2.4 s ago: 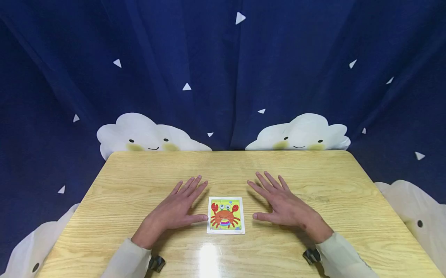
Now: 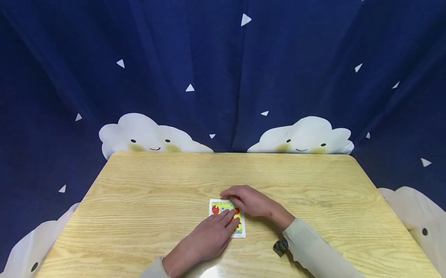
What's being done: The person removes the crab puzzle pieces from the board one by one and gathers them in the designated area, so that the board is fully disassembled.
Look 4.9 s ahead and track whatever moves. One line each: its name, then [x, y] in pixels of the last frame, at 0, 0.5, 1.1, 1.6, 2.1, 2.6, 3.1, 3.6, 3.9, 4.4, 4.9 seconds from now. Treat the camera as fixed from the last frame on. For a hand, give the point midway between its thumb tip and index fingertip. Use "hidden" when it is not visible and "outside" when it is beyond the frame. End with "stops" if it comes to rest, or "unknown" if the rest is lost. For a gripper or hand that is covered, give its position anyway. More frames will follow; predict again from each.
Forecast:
left hand: [236, 227] [237, 229] [244, 235] [244, 236] unknown
right hand: [227, 198] [225, 197] [222, 199] [222, 199] stops

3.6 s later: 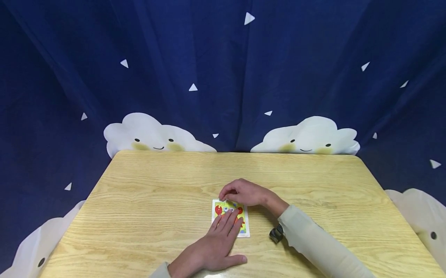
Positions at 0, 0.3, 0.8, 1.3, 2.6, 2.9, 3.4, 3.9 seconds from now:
yellow puzzle piece with red crab claw: [220, 208] [219, 208] [219, 208] [219, 208] [262, 188] [271, 186] [266, 189] [265, 189]
right hand: [224, 199] [225, 199] [224, 201] [222, 201] [264, 182] [273, 181] [269, 183] [267, 183]

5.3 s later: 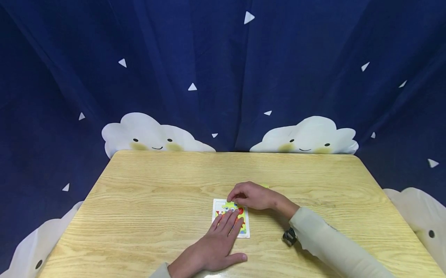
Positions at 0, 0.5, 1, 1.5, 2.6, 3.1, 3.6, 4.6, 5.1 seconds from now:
yellow puzzle piece with crab eyes: [229, 205] [229, 206] [229, 206] [229, 206] [230, 206] [230, 204] [236, 199] [275, 191] [285, 189]
right hand: [233, 202] [233, 202] [233, 201] [232, 202] [233, 201] [234, 199] [241, 194] [279, 187] [287, 184]

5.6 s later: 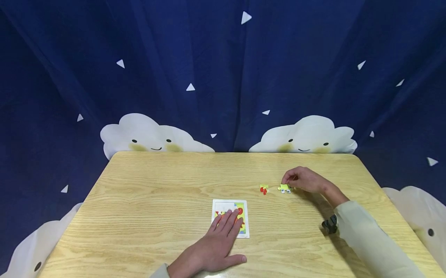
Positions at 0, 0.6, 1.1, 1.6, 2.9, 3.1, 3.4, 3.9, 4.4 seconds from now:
right hand: [287, 184] [286, 184] [269, 188] [246, 203] [240, 209] [240, 208] [239, 208] [239, 201] [239, 201]

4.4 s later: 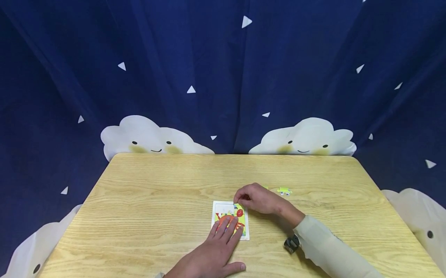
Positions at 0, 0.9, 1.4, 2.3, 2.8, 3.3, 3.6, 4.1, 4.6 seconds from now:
yellow puzzle piece with red claw and blue bubble: [239, 210] [275, 193] [298, 192] [305, 192] stops
right hand: [239, 203] [275, 186] [298, 184] [304, 187] [300, 185] [267, 196] [252, 199] [229, 205] [223, 208]

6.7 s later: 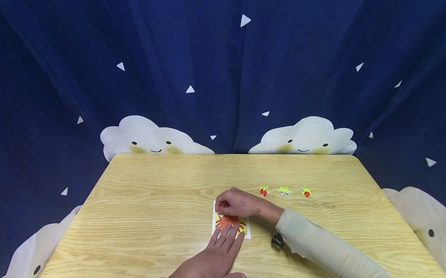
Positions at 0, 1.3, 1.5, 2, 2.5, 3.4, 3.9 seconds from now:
puzzle piece with orange crab body and legs: [221, 218] [226, 213] [234, 208] [259, 203] [269, 207] stops
right hand: [222, 212] [226, 207] [233, 202] [259, 197] [268, 202] stops

